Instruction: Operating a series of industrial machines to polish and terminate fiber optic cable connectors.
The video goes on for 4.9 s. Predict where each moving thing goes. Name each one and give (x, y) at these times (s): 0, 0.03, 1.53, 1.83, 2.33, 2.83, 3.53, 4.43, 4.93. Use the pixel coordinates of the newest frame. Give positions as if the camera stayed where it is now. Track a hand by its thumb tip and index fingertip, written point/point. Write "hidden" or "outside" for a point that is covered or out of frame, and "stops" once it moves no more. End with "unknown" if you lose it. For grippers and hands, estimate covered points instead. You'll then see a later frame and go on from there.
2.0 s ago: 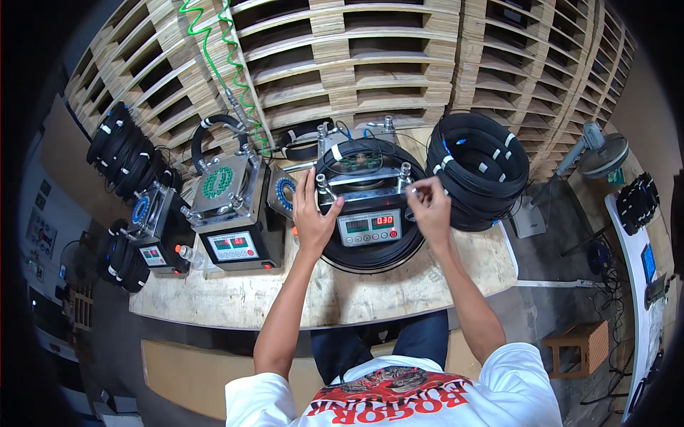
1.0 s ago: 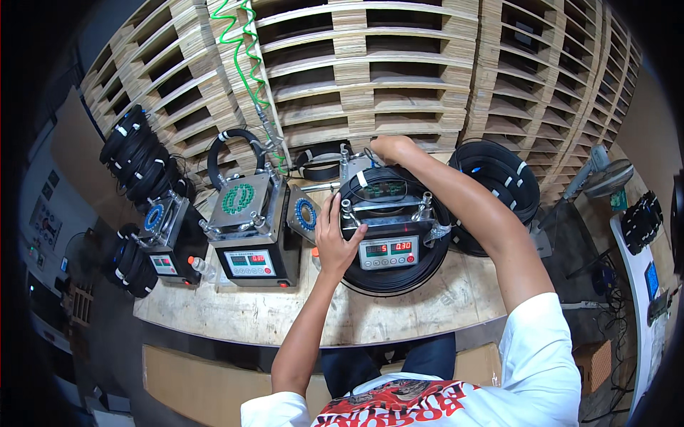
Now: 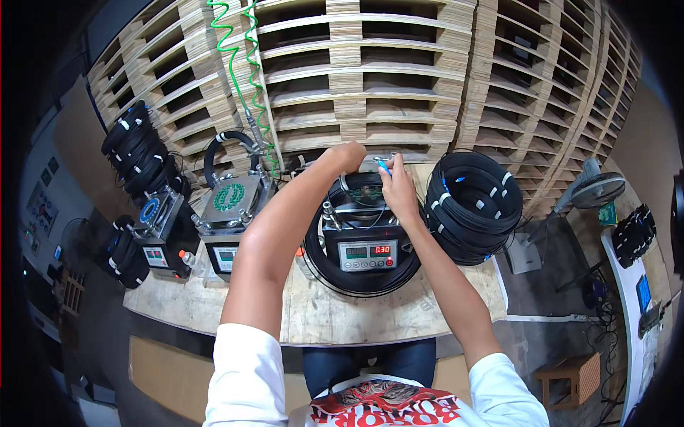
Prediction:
black fiber cable coil with blue connectors: (363, 234) (363, 234) (365, 235) (365, 234) (364, 235) (365, 235) (367, 282) (369, 334) (370, 337)
left hand: (355, 171)/(356, 165) (354, 171)/(355, 166) (306, 211)/(313, 199) (299, 213)/(305, 197) (299, 220)/(305, 204) (325, 242)/(309, 209) (310, 289)/(298, 240) (326, 325)/(314, 300) (337, 190)/(331, 181)
right hand: (383, 169)/(391, 167) (383, 169)/(390, 167) (422, 194)/(412, 182) (446, 196)/(436, 184) (438, 210)/(428, 196) (421, 220)/(422, 206) (428, 265)/(432, 235) (419, 298)/(420, 284) (391, 178)/(394, 185)

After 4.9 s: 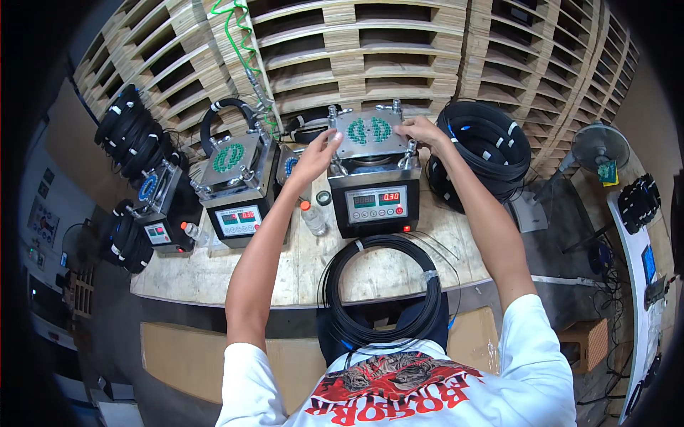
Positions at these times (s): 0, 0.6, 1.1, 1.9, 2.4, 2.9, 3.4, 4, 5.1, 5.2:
square metal fixture plate with green slots: (369, 131) (338, 108) (327, 97) stops
metal air gun with green hose: (262, 99) (262, 99) (262, 99) (253, 89) (317, 101) (412, 93) (400, 94) (378, 113) (388, 81) (399, 78)
left hand: (339, 138)/(332, 132) (329, 128)/(327, 127) (319, 138)/(322, 132) (259, 82)/(254, 75) (324, 75)/(334, 72) (318, 90)/(324, 83) (319, 129)/(323, 123) (326, 131)/(324, 123) (323, 133)/(317, 119) (321, 130)/(315, 114)
right hand: (393, 127)/(396, 134) (343, 82)/(361, 82) (387, 129)/(384, 118) (392, 128)/(381, 112) (343, 131)/(341, 111) (397, 108)/(385, 94) (390, 111)/(384, 99) (368, 120)/(363, 108) (379, 83)/(377, 73) (388, 81)/(385, 70)

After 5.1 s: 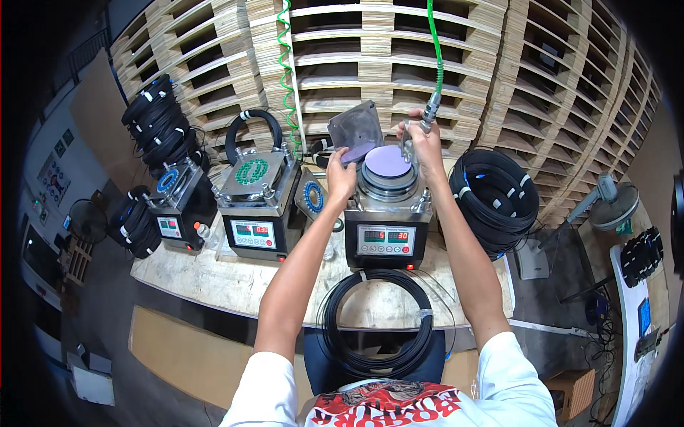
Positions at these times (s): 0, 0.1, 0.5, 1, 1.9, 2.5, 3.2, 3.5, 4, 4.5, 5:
metal air gun with green hose: (419, 130) (429, 130) (438, 141) (439, 141) (426, 148) (428, 144) (445, 147) (414, 151) (300, 99) (280, 111) (287, 124)
round purple polishing pad: (387, 161) (387, 161) (393, 161) (386, 143) (373, 146) (372, 158) (393, 168) stops
clear bottle with orange cap: (328, 250) (328, 250) (328, 250) (328, 250) (328, 250) (328, 250) (328, 250) (328, 250) (328, 250) (328, 250) (324, 233)
left hand: (350, 163)/(346, 149) (349, 161)/(346, 145) (390, 182)/(387, 158) (372, 157)/(371, 139) (368, 160)/(362, 140) (372, 158)/(368, 141) (380, 185)/(394, 175) (385, 148)/(390, 140) (304, 85)/(306, 92) (292, 99)/(291, 97) (328, 244)/(329, 211)
right hand: (410, 126)/(410, 115) (418, 125)/(418, 114) (424, 145)/(424, 132) (421, 145)/(422, 134) (414, 157)/(420, 149) (413, 141)/(414, 130) (431, 140)/(430, 131) (402, 143)/(389, 150) (419, 159)/(415, 154) (423, 166)/(416, 155) (423, 161)/(412, 149)

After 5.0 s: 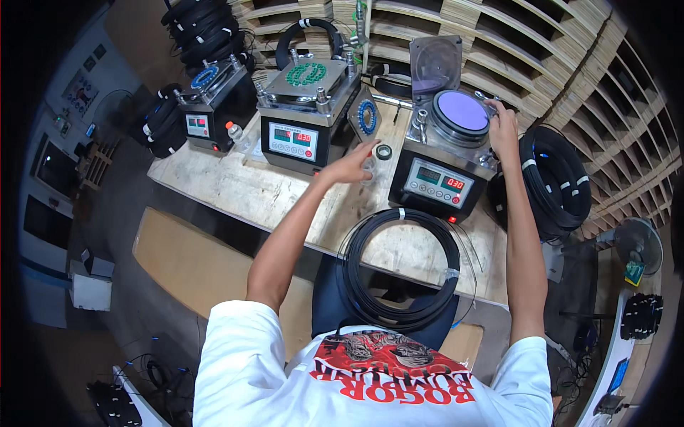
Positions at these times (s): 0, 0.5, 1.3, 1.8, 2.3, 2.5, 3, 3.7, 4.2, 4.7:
square metal fixture plate with green slots: (436, 66) (436, 66) (436, 66) (436, 66) (436, 66) (436, 66) (436, 66) (436, 66) (436, 66) (459, 76)
clear bottle with orange cap: (367, 159) (373, 119) (501, 114) (467, 111) (487, 100) (487, 114) (460, 74) (362, 163) (366, 173) (366, 173)
left hand: (368, 172)/(378, 137) (386, 123)/(367, 89) (429, 74)/(418, 56) (421, 94)/(423, 74) (422, 95)/(425, 74) (418, 94)/(420, 74) (455, 77)/(451, 75) (375, 164)/(357, 152) (409, 98)/(394, 74) (432, 86)/(443, 70)
right hand: (492, 117)/(484, 101) (486, 119)/(483, 103) (504, 129)/(514, 106) (476, 103)/(472, 102) (495, 96)/(490, 94) (497, 112)/(489, 105) (455, 92)/(462, 73) (496, 102)/(490, 96) (500, 105)/(494, 100) (483, 85)/(474, 86)

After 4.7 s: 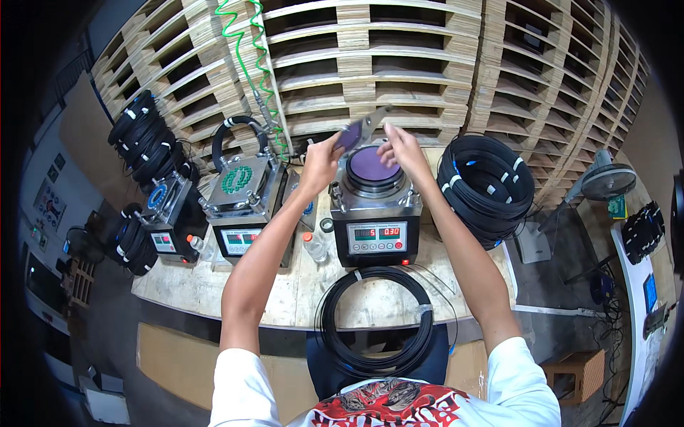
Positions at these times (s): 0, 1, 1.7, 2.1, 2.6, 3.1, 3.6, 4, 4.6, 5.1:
square metal fixture plate with green slots: (360, 131) (372, 162) stops
left hand: (341, 150)/(345, 132) (344, 172)/(334, 155) (331, 187)/(329, 171) (355, 192)/(330, 162) (356, 139)/(345, 133) (339, 156)/(337, 140) (331, 281)/(333, 276) (331, 280)/(331, 281) (327, 294)/(328, 294) (319, 303)/(323, 303)
right hand: (382, 130)/(378, 132) (396, 161)/(399, 155) (407, 180)/(408, 164) (397, 187)/(410, 165) (388, 137)/(390, 132) (418, 158)/(413, 144) (427, 274)/(425, 270) (419, 270)/(416, 266) (414, 272)/(415, 267) (408, 286)/(416, 271)

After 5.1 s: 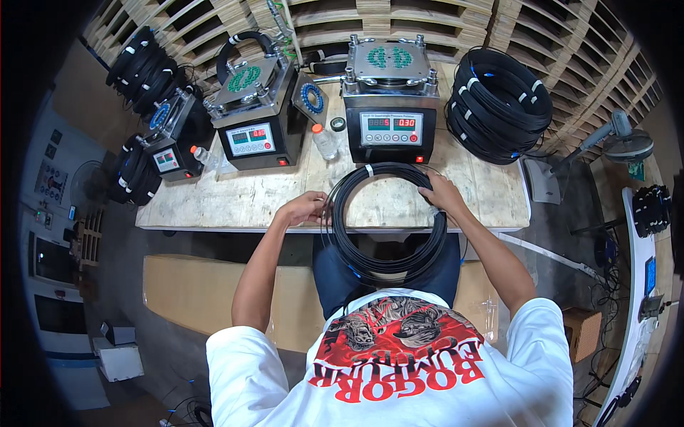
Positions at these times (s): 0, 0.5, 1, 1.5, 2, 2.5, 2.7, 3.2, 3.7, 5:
black fiber cable coil with blue connectors: (388, 223) (388, 223) (320, 195) (224, 117) (242, 117) (245, 119) (244, 122) (238, 120) (235, 120) (212, 123)
left hand: (328, 203)/(331, 203) (334, 210)/(332, 216) (241, 189)/(264, 195) (182, 121)/(193, 127) (197, 131)/(212, 140) (221, 154)/(227, 150) (221, 156)/(227, 147) (218, 156)/(220, 151) stops
right hand: (421, 191)/(429, 176) (422, 189)/(424, 175) (351, 144)/(359, 124) (242, 73)/(259, 56) (261, 81)/(270, 73) (281, 83)/(289, 74) (297, 90)/(302, 81) (305, 91)/(307, 78) (303, 94)/(306, 79) (236, 170)/(235, 159)

